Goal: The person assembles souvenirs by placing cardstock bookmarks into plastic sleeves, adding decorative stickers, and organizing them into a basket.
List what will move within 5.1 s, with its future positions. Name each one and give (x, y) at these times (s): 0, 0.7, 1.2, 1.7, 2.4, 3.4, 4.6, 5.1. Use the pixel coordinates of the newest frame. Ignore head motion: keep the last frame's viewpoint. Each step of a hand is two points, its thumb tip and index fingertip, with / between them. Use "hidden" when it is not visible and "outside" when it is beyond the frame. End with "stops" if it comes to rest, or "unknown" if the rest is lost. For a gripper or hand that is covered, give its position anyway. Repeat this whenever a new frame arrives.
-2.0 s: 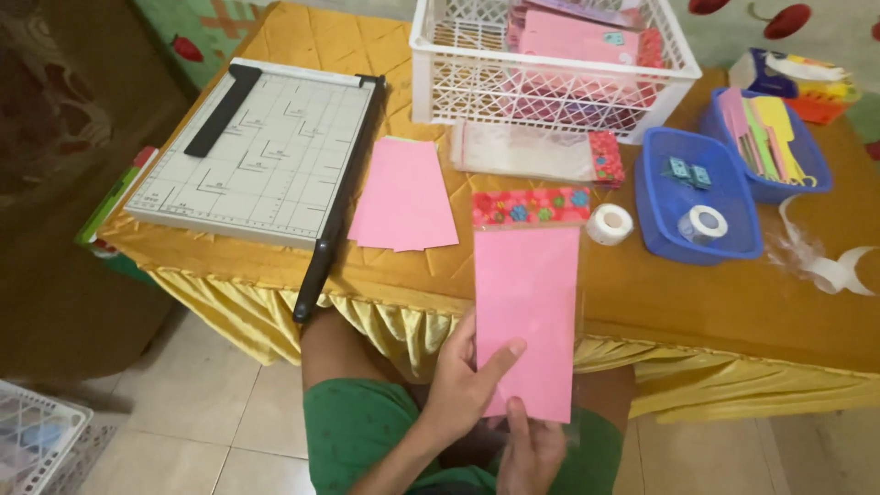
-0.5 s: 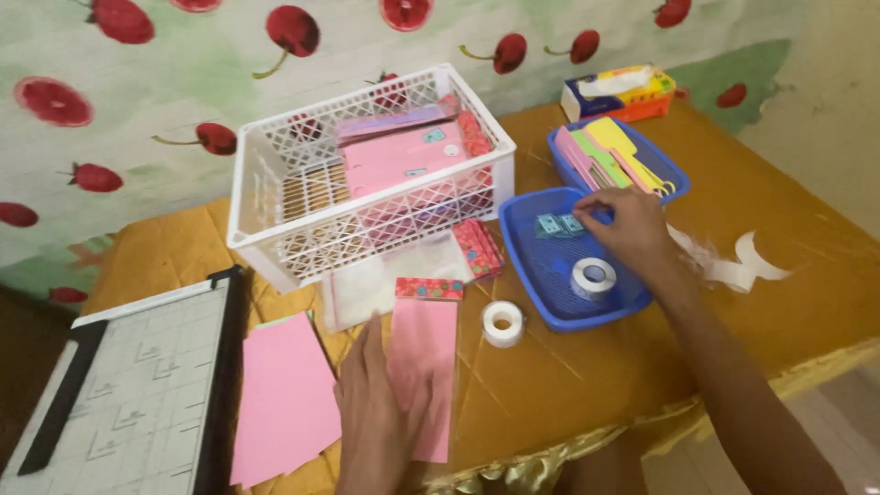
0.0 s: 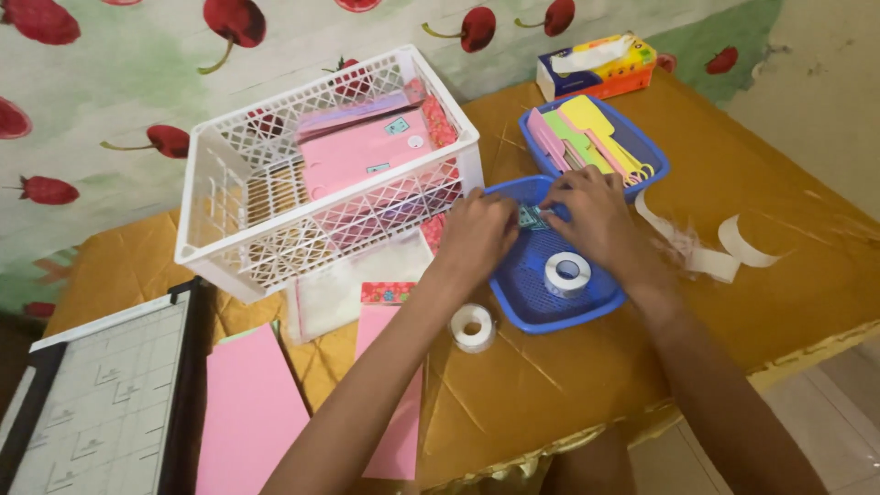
small light-blue sticker: hidden hidden hidden (521, 190) (489, 223) (485, 191) outside outside
small light-blue sticker: hidden hidden hidden hidden hidden (517, 218) (461, 294) (461, 294)
left hand: (513, 229)/(508, 224) (517, 219)/(522, 216) (516, 214)/(529, 213) (505, 198)/(509, 193) (474, 258)/(467, 240) (483, 198)/(479, 186) outside outside
right hand: (548, 218)/(546, 211) (550, 232)/(539, 219) (543, 223)/(538, 212) (538, 192)/(536, 181) (508, 232)/(508, 227) (533, 217)/(533, 210) outside outside

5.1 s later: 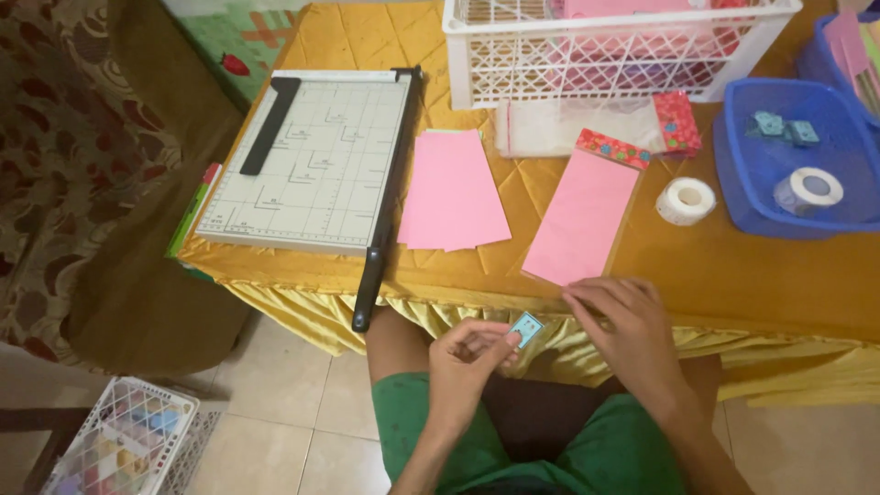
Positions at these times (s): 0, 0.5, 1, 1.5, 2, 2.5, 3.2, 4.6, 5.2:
clear sleeve with pink card and red floral header: (587, 212) (584, 238) (583, 239) (582, 240) (584, 248) (586, 250) (576, 249) (569, 256) (562, 275)
small light-blue sticker: (527, 329) (546, 342) (556, 329) (555, 317) (556, 309) (562, 309) (557, 302) (552, 287) (549, 318)
left hand: (517, 339)/(511, 333) (537, 354)/(536, 342) (549, 349)/(547, 331) (554, 340)/(549, 327) (555, 331)/(527, 325) (565, 329)/(562, 323) (572, 341)/(569, 333) (575, 352)/(571, 347) (540, 332)/(541, 324)
right hand: (567, 303)/(568, 295) (577, 326)/(578, 313) (576, 328)/(579, 318) (576, 335)/(572, 328) (586, 341)/(582, 336) (603, 368)/(611, 362) (559, 361)/(572, 315) (555, 359)/(564, 300) (540, 378)/(547, 330)

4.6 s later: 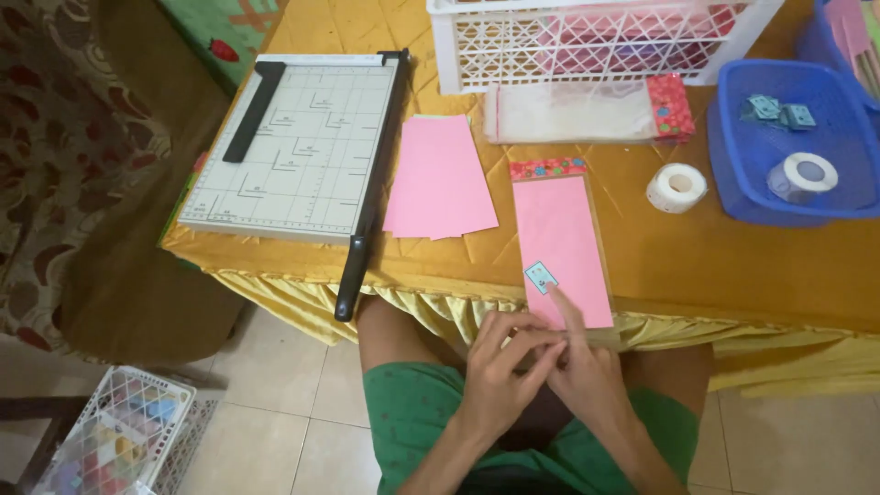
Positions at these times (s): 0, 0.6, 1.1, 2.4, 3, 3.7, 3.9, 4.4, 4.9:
clear sleeve with pink card and red floral header: (560, 246) (552, 266) (552, 275) (548, 285) (557, 294) (543, 298) (549, 295) (540, 285) (538, 277)
small light-blue sticker: (540, 276) (536, 308) (534, 313) (524, 305) (533, 319) (514, 315) (521, 319) (514, 313) (513, 315)
left hand: (560, 342)/(556, 337) (527, 322)/(529, 314) (525, 328)/(530, 316) (512, 314)/(521, 313) (521, 327)/(528, 311) (510, 327)/(513, 314) (513, 330)/(515, 316) (508, 325)/(511, 310) (508, 324)/(513, 315)
right hand: (544, 349)/(554, 290) (528, 368)/(536, 320) (544, 370)/(541, 319) (533, 382)/(533, 320) (531, 405)/(549, 341) (550, 434)/(573, 399) (533, 450)/(569, 394) (520, 454)/(534, 361) (520, 427)/(518, 344)

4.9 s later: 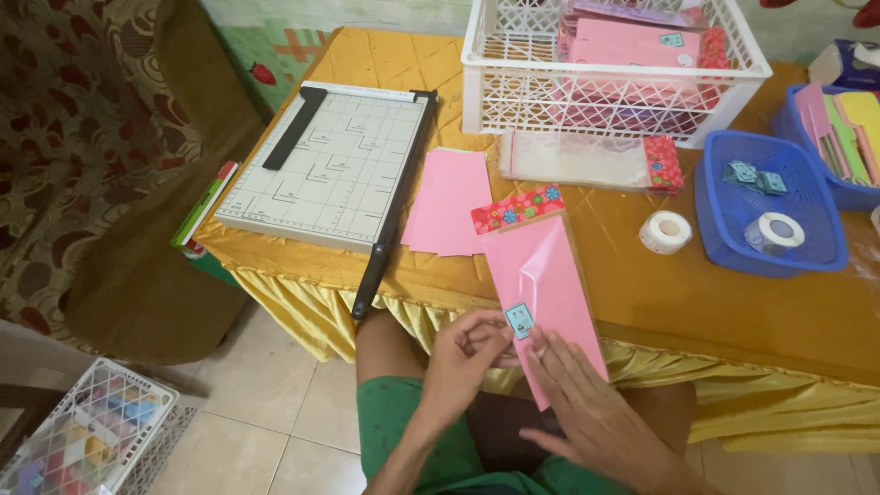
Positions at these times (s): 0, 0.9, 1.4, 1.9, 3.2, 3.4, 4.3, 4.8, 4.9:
clear sleeve with pink card and red floral header: (542, 293) (552, 303) (550, 306) (550, 308) (539, 300) (509, 285) (547, 327) (565, 261) (575, 254)
small light-blue sticker: (520, 320) (536, 317) (528, 318) (525, 319) (508, 309) (478, 286) (521, 312) (537, 243) (549, 235)
left hand: (512, 333)/(517, 325) (528, 341)/(533, 331) (528, 344)/(531, 336) (530, 346)/(531, 338) (506, 323)/(511, 328) (477, 301)/(484, 306) (519, 348)/(515, 348) (532, 282)/(528, 283) (543, 271)/(538, 274)
right hand: (514, 434)/(521, 350) (513, 400)/(529, 344) (514, 400)/(531, 341) (511, 407)/(529, 347) (515, 411)/(525, 353) (542, 440)/(559, 384) (566, 370)/(560, 368) (757, 246)/(738, 258) (799, 209)/(785, 223)

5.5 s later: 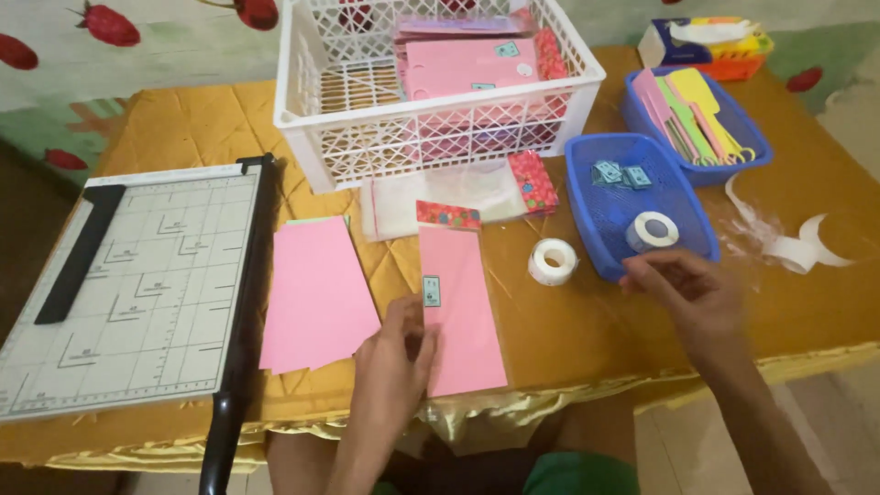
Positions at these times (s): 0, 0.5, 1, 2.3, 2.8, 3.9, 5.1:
clear sleeve with pink card and red floral header: (458, 300) (472, 315) stops
yellow plastic spatula: (703, 109) (703, 109) (703, 109) (735, 69) (721, 48) (511, 406) outside
left hand: (438, 328)/(424, 301) (493, 284)/(490, 257) (711, 122)/(681, 130) (718, 102)/(698, 110) (691, 82)/(694, 92) (425, 486)/(452, 471) outside
right hand: (638, 265)/(633, 265) (719, 234)/(709, 239) (742, 123)/(748, 119) (726, 104)/(733, 106) (745, 78)/(732, 83) (498, 419)/(492, 413) (522, 476)/(492, 454)

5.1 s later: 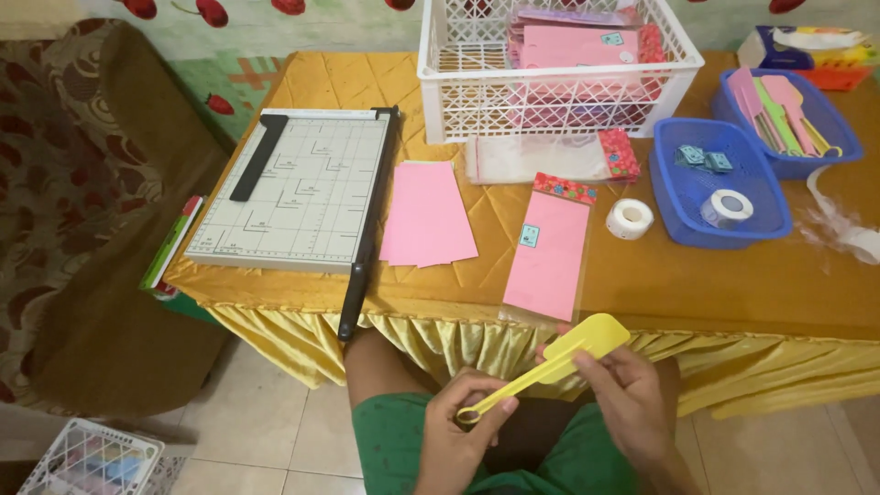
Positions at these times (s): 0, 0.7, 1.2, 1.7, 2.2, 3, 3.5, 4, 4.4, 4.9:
clear sleeve with pink card and red floral header: (550, 247) (550, 247) (550, 247) (550, 247) (550, 247) (554, 244) (551, 250) (549, 253) (553, 259) (553, 267)
small light-blue sticker: (529, 235) (529, 235) (529, 235) (529, 235) (529, 235) (529, 235) (527, 241) (524, 245) (527, 250) (528, 256)
yellow plastic spatula: (558, 362) (507, 366) (528, 386) (511, 384) (551, 379) (610, 413) (594, 416) (579, 414) (578, 400) (576, 359)
left hand: (513, 399)/(510, 394) (466, 403)/(468, 382) (499, 437)/(501, 424) (506, 437)/(501, 430) (530, 443)/(523, 434) (537, 314)/(533, 316) (522, 308)/(525, 312) (536, 316)/(534, 318) (544, 329)/(545, 324) (547, 343)/(549, 336)
right hand: (589, 352)/(563, 339) (591, 359)/(583, 339) (550, 371)/(545, 354) (560, 374)/(549, 367) (534, 412)/(524, 412) (613, 440)/(591, 443) (600, 445)/(579, 451) (587, 443)/(566, 450) (582, 419)/(559, 430) (580, 377)/(558, 379)

